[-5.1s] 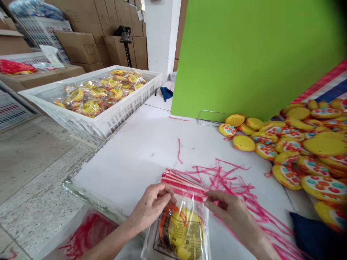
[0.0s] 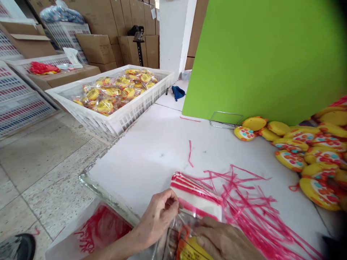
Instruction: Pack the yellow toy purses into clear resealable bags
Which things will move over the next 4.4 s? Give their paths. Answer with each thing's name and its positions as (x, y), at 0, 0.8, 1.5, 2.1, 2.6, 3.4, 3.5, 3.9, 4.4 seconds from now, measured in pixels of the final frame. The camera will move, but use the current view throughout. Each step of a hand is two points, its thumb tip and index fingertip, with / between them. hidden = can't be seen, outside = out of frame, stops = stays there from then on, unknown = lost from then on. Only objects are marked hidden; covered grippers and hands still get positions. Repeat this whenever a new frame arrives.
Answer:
yellow toy purse: (194, 248) (196, 242) (198, 238) (197, 236) (197, 240) hidden hidden hidden hidden
clear resealable bag: (184, 236) (183, 234) (190, 229) (189, 232) (188, 234) hidden hidden hidden hidden
bunch of pink plastic strips: (254, 211) (254, 211) (254, 211) (254, 211) (254, 211) (249, 198) (248, 196) (261, 195) (277, 221)
left hand: (179, 201)/(177, 210) (184, 205)/(185, 214) (182, 197)/(183, 206) (183, 200)/(185, 206) (173, 204)/(169, 206) (144, 128)/(147, 124) (165, 137)/(166, 133) (193, 126)/(192, 118) (228, 164)/(222, 145)
right hand: (197, 233)/(196, 248) (192, 212)/(191, 214) unknown

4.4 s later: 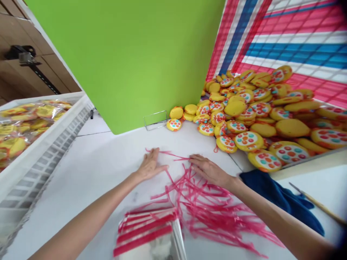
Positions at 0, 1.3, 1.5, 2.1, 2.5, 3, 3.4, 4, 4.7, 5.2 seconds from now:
bunch of pink plastic strips: (211, 202) (262, 250) (249, 245) (237, 224) (230, 214) (239, 213) (234, 213) (238, 221) (237, 211) (244, 213)
left hand: (167, 166)/(158, 149) (228, 236)/(233, 219) (226, 243)/(234, 224) (220, 202)/(226, 207) (228, 189)/(224, 198) (228, 219)/(224, 215) (213, 197)/(217, 198) (210, 168)/(201, 169) (202, 177)/(197, 162) (189, 207)/(198, 195)
right hand: (193, 166)/(188, 161) (244, 239)/(234, 225) (247, 243)/(230, 230) unknown

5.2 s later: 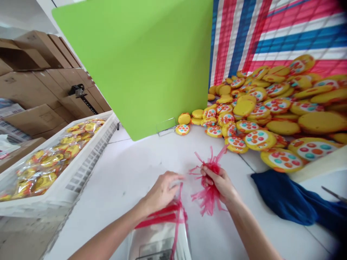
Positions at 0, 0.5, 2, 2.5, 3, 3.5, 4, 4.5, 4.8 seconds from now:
bunch of pink plastic strips: (210, 184) (211, 182) (204, 187) (197, 188) (201, 190) (225, 181) (311, 221) (236, 209) (240, 209)
left hand: (180, 187)/(188, 179) (170, 194)/(173, 200) (174, 180)/(174, 185) (191, 184)/(190, 186) (189, 191)/(196, 189) (187, 188)/(194, 187) (245, 215)/(247, 217) (220, 185)/(227, 187) (223, 187)/(227, 190)
right hand: (203, 167)/(202, 169) (203, 165)/(203, 168) (193, 170)/(197, 177) (189, 173)/(187, 170) (192, 172)/(195, 179) (220, 161)/(221, 166) (285, 184)/(291, 197) (223, 197)/(228, 189) (238, 207)/(240, 196)

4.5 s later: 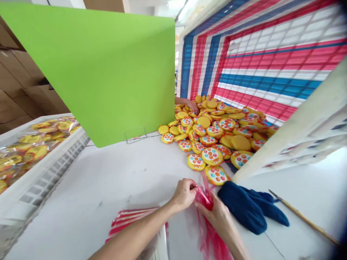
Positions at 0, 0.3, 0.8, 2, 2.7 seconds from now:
bunch of pink plastic strips: (207, 209) (210, 210) (222, 218) (199, 220) (197, 210)
left hand: (196, 189)/(201, 190) (198, 191)/(202, 193) (192, 190)/(193, 194) (197, 223)/(214, 205) (190, 204)/(187, 215)
right hand: (197, 200)/(202, 192) (209, 209)/(211, 198) (219, 210)/(216, 204) unknown

